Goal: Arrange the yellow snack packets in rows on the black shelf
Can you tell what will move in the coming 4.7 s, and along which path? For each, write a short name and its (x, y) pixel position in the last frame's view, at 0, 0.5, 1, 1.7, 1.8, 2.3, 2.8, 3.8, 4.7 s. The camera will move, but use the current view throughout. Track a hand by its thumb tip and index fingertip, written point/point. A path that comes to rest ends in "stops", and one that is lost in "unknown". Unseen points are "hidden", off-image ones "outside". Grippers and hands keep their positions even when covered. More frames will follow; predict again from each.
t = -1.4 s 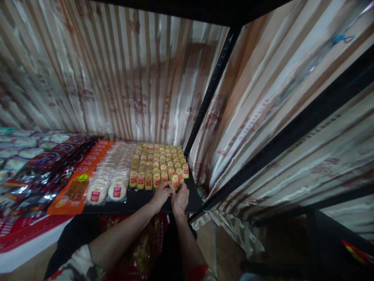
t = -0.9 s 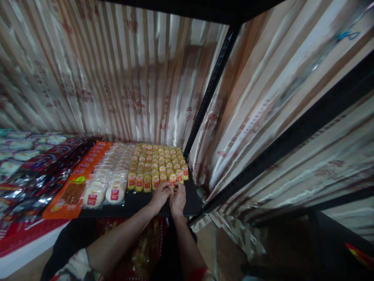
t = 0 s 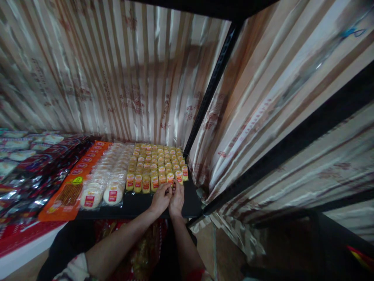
left hand: (168, 193)/(174, 186) (168, 197)/(173, 186) (166, 200)/(172, 187) (166, 202)/(170, 188) (166, 202)/(169, 187) (166, 202)/(170, 188) (166, 202)/(170, 188) (166, 201)/(170, 188) (168, 204)/(172, 193)
right hand: (172, 188)/(173, 180) (178, 187)/(176, 181) (173, 167)/(169, 160) (185, 171)/(184, 165) (187, 177)/(186, 171) (180, 179)/(182, 173) (176, 182)/(181, 175) (178, 180)/(179, 174) (179, 185)/(182, 178)

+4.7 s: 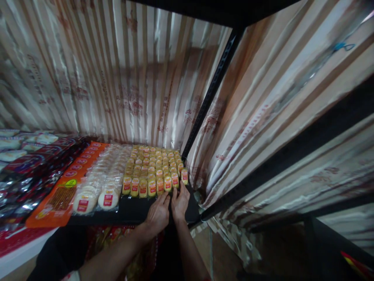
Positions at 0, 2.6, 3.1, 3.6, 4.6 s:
right hand: (177, 189)/(179, 182) (133, 242)/(132, 244) (134, 233)/(135, 239) (137, 234)/(138, 242) (158, 224)/(158, 219)

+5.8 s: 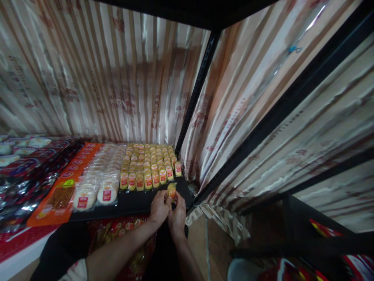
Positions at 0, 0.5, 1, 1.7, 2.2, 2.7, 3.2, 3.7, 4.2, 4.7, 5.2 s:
yellow snack packet with red label: (172, 191) (172, 186) (172, 185) (171, 186) (172, 186) (172, 185) (172, 185) (173, 184) (179, 179) (178, 175) (177, 175)
left hand: (168, 198)/(170, 196) (170, 190)/(172, 189) (170, 188)/(171, 187) (169, 188)/(170, 188) (168, 187)/(170, 188) (168, 187)/(169, 189) (168, 187)/(169, 189) (170, 187)/(171, 187) (175, 183)/(176, 180) (170, 186)/(174, 180) (170, 187)/(174, 181)
right hand: (171, 199)/(174, 192) (183, 183)/(184, 177) (183, 169)/(181, 166) (183, 165)/(180, 163) (182, 164)/(179, 161) unknown

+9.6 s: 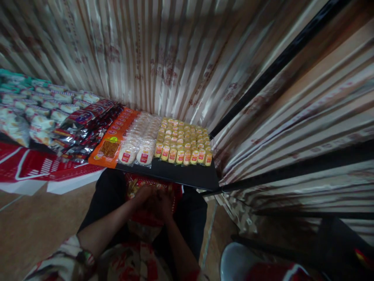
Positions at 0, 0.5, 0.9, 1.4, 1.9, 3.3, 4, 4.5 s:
yellow snack packet with red label: hidden (157, 189) (162, 180) (164, 163) (159, 159) (158, 157) stops
left hand: (152, 190)/(153, 192) (157, 181)/(157, 185) (158, 181)/(159, 179) (156, 172)/(159, 165) (153, 173)/(157, 163) stops
right hand: (154, 196)/(153, 191) (158, 190)/(157, 188) (163, 184)/(163, 181) (165, 165)/(165, 162) (162, 162)/(161, 159) (162, 166)/(162, 157) (161, 166)/(159, 158) (162, 168)/(159, 159)

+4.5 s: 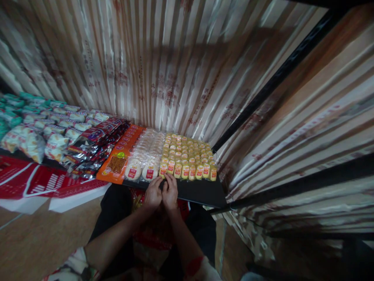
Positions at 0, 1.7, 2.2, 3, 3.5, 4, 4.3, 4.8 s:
yellow snack packet with red label: hidden hidden hidden (159, 212) (165, 210) (169, 200) (170, 191) (173, 181)
left hand: (158, 190)/(164, 179) (146, 215)/(149, 216) (148, 219)/(152, 217) (152, 212)/(157, 210) (161, 203)/(164, 204) (165, 204)/(169, 200) (166, 195)/(169, 192) (169, 184)/(170, 181)

